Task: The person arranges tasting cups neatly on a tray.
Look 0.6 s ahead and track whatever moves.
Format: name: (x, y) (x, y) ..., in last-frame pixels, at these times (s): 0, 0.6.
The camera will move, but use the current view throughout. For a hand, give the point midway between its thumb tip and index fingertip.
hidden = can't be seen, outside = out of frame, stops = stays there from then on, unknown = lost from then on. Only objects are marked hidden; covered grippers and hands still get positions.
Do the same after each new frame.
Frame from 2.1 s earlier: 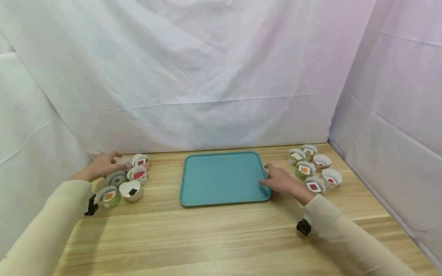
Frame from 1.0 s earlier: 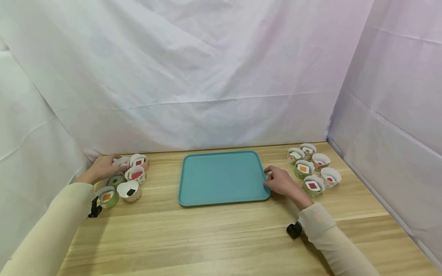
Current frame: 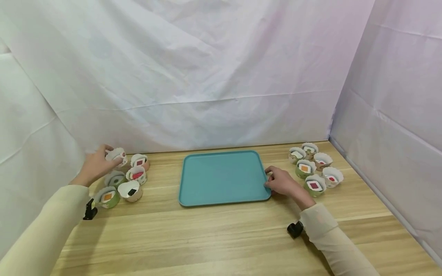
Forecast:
white patterned paper cup with red label: (117, 157) (130, 147)
left hand: (115, 154) (130, 144)

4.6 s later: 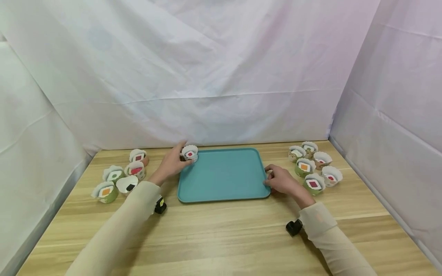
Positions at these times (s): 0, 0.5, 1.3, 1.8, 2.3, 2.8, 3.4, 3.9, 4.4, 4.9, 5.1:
left hand: (188, 150) (181, 153) (169, 159) (146, 148) (133, 141) (134, 144) (140, 151) stops

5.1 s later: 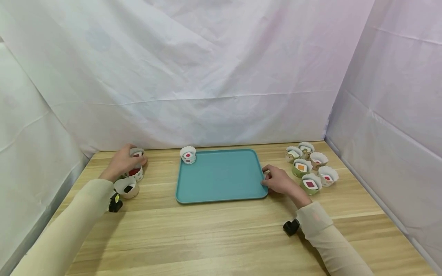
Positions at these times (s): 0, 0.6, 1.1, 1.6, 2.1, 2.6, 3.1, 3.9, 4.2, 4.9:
pink paper cup with dark red label: (138, 156) (139, 149) (153, 145) (167, 147) (178, 147) (187, 147) (197, 146) (203, 147) (204, 150) (204, 152)
left hand: (139, 151) (141, 143) (154, 142) (170, 143) (179, 145) (189, 146) (199, 144) (204, 146) (206, 149) (205, 150)

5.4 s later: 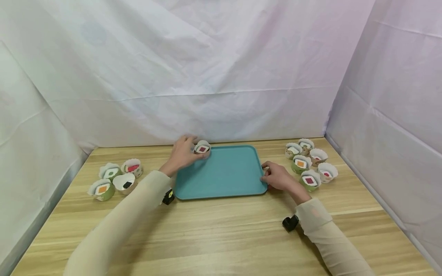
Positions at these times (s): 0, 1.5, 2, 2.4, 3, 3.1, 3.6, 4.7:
left hand: (201, 145) (162, 153) (129, 148) (110, 155) (110, 164) (110, 164) (110, 168) (107, 164)

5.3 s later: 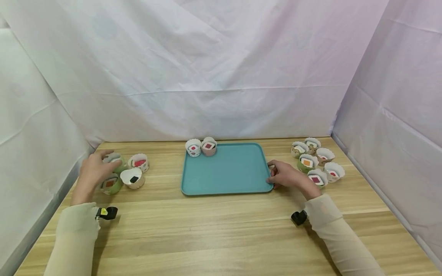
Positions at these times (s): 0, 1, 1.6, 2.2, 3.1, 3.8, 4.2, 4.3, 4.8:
green paper cup with green label: (113, 161) (117, 159) (126, 153) (148, 155) (180, 159) (206, 160) (216, 156) (219, 155) (227, 153)
left hand: (114, 155) (116, 154) (126, 147) (149, 150) (182, 156) (209, 156) (220, 152) (222, 152) (231, 151)

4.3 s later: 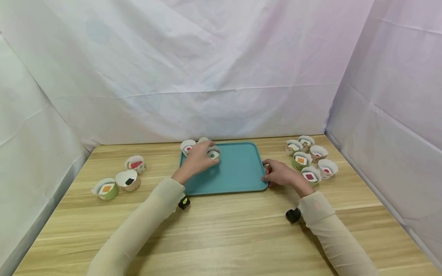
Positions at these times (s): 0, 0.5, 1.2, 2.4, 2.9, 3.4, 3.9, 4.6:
green paper cup with green label: (213, 155) (221, 152) (222, 147) stops
left hand: (217, 152) (226, 150) (226, 149) (220, 142) (206, 147) (183, 157) (165, 158) (127, 163)

